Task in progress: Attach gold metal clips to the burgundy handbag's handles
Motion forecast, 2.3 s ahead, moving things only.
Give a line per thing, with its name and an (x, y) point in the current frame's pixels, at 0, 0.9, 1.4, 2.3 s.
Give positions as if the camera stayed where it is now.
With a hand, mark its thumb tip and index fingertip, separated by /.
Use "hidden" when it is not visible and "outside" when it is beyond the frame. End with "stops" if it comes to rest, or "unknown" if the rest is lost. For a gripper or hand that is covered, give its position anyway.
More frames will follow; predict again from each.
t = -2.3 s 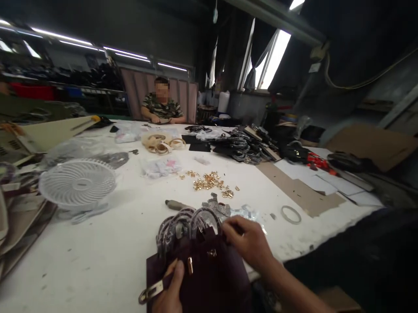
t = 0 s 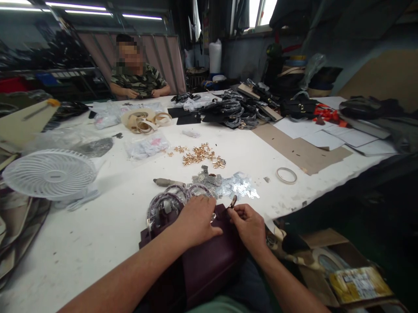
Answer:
gold metal clip: (233, 203) (231, 212) (227, 211) (232, 210)
left hand: (220, 228)/(215, 210) (220, 215)/(223, 207) (224, 214)/(223, 208) (221, 212)/(220, 207)
right hand: (229, 210)/(232, 212) (231, 213)/(228, 210) (233, 217)/(229, 215) (239, 214)/(232, 214)

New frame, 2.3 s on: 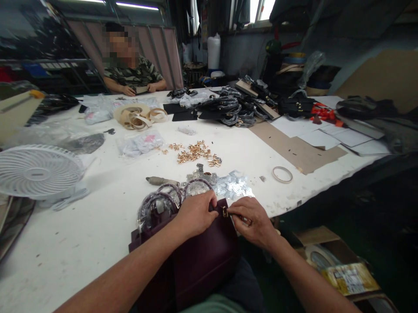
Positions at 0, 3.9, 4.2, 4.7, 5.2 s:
burgundy handbag: (195, 250) (168, 264) (161, 270) (156, 265) (131, 249)
left hand: (215, 212)/(214, 208) outside/(118, 280) unknown
right hand: (233, 215)/(226, 215) (193, 242)/(202, 221) (187, 246)/(192, 223) (187, 248)/(189, 223) (155, 214)/(158, 197)

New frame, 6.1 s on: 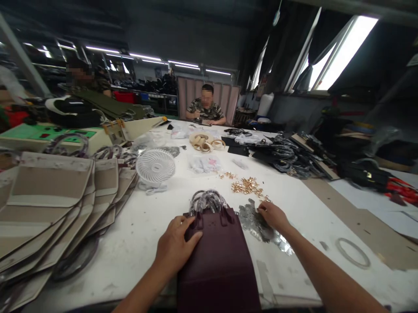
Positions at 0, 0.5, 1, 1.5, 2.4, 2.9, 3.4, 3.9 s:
burgundy handbag: (217, 259) (208, 274) (209, 276) (208, 285) (206, 286) (207, 286) (205, 280) (209, 266)
gold metal clip: (258, 209) (207, 232) (207, 233) (199, 235) (196, 239) (193, 238) hidden hidden
left hand: (196, 231)/(194, 219) (195, 231)/(195, 228) (192, 228)/(188, 220) (190, 236)/(193, 233) (189, 232)/(193, 238) (188, 235)/(194, 233) (188, 237)/(193, 236) (186, 241)/(191, 244)
right hand: (260, 208)/(259, 211) (209, 236)/(209, 231) (207, 237)/(208, 231) (199, 238)/(200, 241) (196, 242)/(195, 241) (195, 242)/(194, 240) (193, 242)/(192, 243) (190, 243)/(193, 245)

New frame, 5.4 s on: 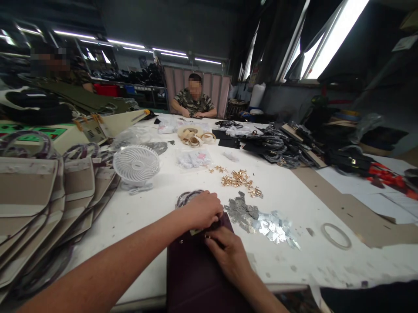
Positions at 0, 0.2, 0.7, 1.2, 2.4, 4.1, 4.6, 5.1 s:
burgundy handbag: (197, 265) (196, 269) (205, 269) (204, 270) (202, 254) hidden hidden (197, 234)
left hand: (216, 218)/(218, 221) (221, 220)/(229, 216) (210, 226)/(210, 217) (211, 227)/(211, 217) (211, 224)/(213, 226) unknown
right hand: (210, 238)/(205, 237) (201, 240)/(194, 236) (224, 221)/(222, 218) (223, 226)/(220, 224) (224, 227)/(221, 216) (258, 194)/(258, 194) (253, 192)/(253, 194) (252, 192)/(253, 194)

